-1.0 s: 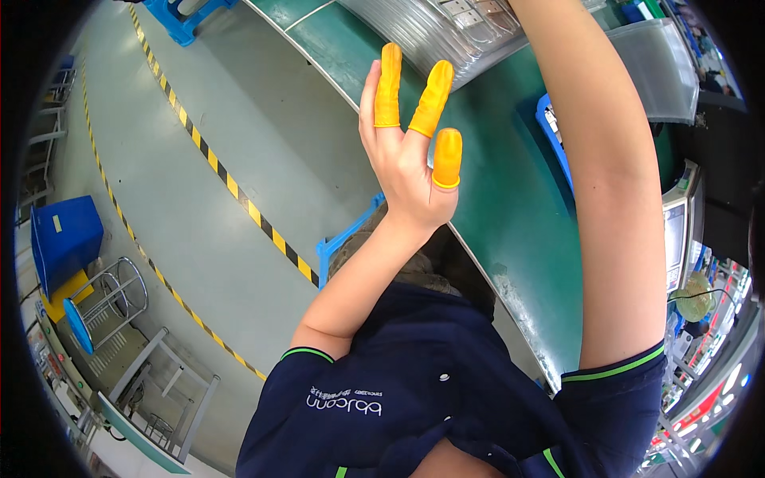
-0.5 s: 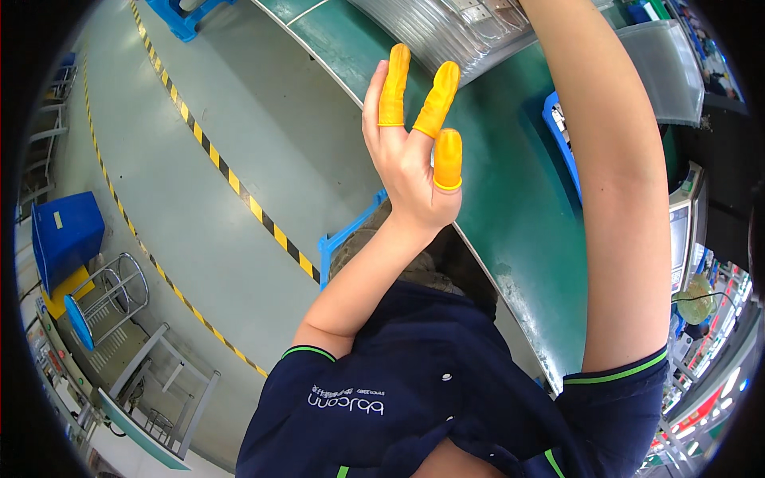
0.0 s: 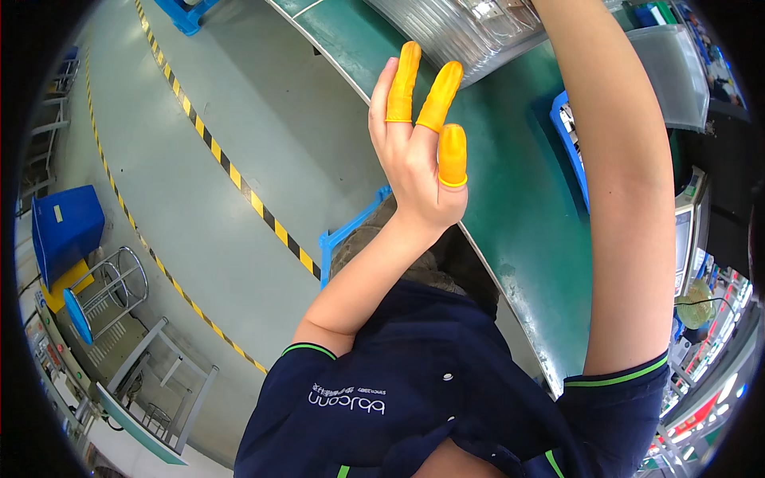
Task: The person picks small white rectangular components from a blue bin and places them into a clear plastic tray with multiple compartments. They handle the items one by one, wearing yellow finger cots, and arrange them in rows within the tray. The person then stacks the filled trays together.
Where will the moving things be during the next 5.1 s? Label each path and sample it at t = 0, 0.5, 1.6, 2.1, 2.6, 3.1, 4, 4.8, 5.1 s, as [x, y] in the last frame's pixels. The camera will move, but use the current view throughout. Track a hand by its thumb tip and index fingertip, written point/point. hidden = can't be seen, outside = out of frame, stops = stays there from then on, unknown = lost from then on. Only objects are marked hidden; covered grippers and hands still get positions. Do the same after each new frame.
left hand: [458, 127]/[454, 77] [453, 122]/[451, 85] [446, 124]/[438, 108] [458, 122]/[442, 90] [465, 116]/[435, 83] [458, 120]/[434, 84] [472, 126]/[436, 75] [475, 130]/[455, 89] [470, 139]/[456, 111]

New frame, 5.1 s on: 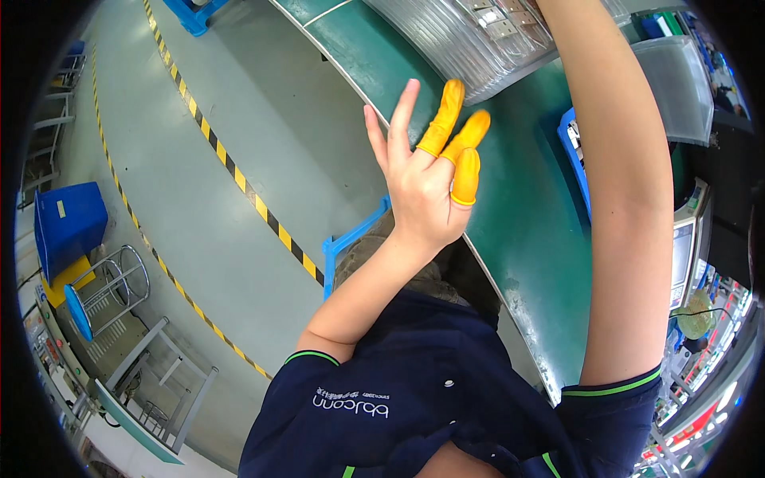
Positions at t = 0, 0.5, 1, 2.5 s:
left hand: [477, 156]/[464, 126] [481, 154]/[474, 110] [484, 157]/[474, 100] [498, 162]/[481, 94]

